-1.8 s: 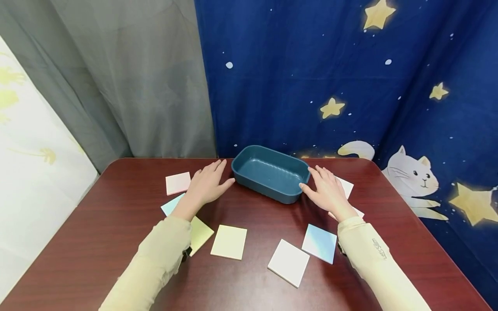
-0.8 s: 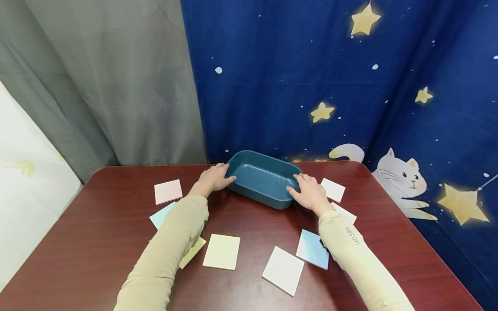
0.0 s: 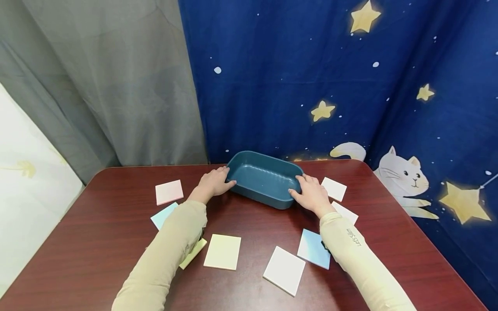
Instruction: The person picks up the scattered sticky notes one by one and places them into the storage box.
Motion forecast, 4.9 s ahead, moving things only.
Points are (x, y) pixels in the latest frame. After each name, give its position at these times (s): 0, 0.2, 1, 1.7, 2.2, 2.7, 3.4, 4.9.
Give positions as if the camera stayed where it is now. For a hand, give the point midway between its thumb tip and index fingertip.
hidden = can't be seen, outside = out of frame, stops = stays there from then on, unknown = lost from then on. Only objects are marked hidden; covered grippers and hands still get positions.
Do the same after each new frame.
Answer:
teal plastic storage box: (264, 180) (264, 181) (260, 185) (257, 189) (255, 192) stops
left hand: (227, 175) (227, 177) (221, 191) (217, 203) (215, 209) unknown

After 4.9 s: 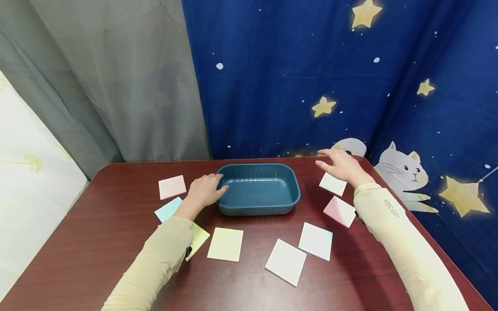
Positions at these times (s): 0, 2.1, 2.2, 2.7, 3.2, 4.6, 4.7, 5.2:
right hand: (314, 158) (326, 174) (325, 175) (322, 177) (322, 179) stops

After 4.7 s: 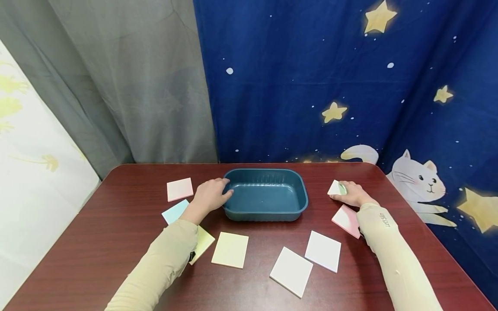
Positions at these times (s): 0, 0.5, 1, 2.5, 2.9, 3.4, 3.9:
pale green sticky note pad: (341, 191) (340, 191) (339, 191) (336, 189) (330, 183) (325, 174) (323, 170)
right hand: (332, 189) (332, 189) (331, 188) (329, 186) (323, 181) (320, 174) (318, 170)

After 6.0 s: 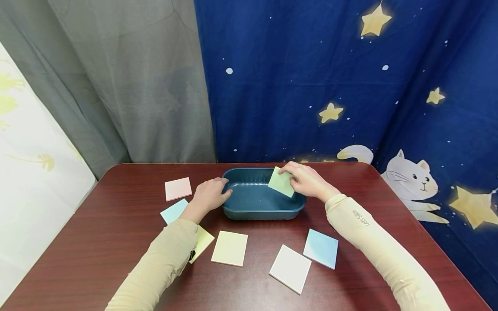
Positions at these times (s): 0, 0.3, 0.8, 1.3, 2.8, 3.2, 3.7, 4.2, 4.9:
pale green sticky note pad: (283, 181) (285, 188) (280, 192) (281, 196) (280, 200) stops
right hand: (281, 175) (278, 178) (275, 183) (276, 186) (273, 190) (271, 190) (274, 186) (276, 184) (281, 182)

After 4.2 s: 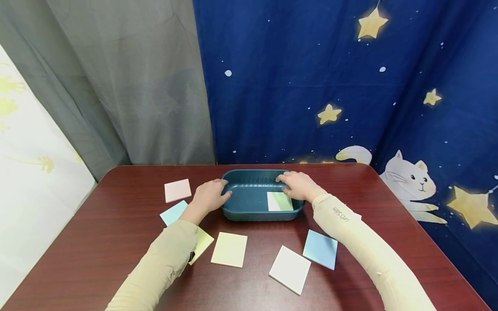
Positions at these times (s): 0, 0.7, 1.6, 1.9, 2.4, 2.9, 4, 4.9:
right hand: (275, 185) (280, 183) (292, 181) (296, 181) (303, 183) (311, 186) (320, 195) (324, 200)

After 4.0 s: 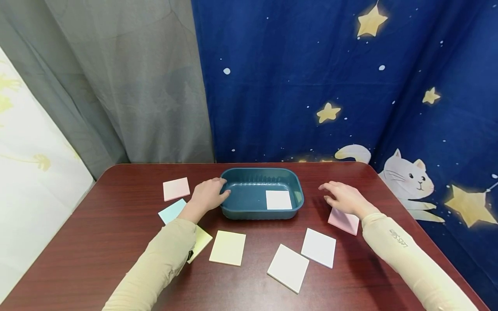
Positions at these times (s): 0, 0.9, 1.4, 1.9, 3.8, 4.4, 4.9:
right hand: (319, 194) (322, 199) (325, 202) (326, 206) (329, 217) stops

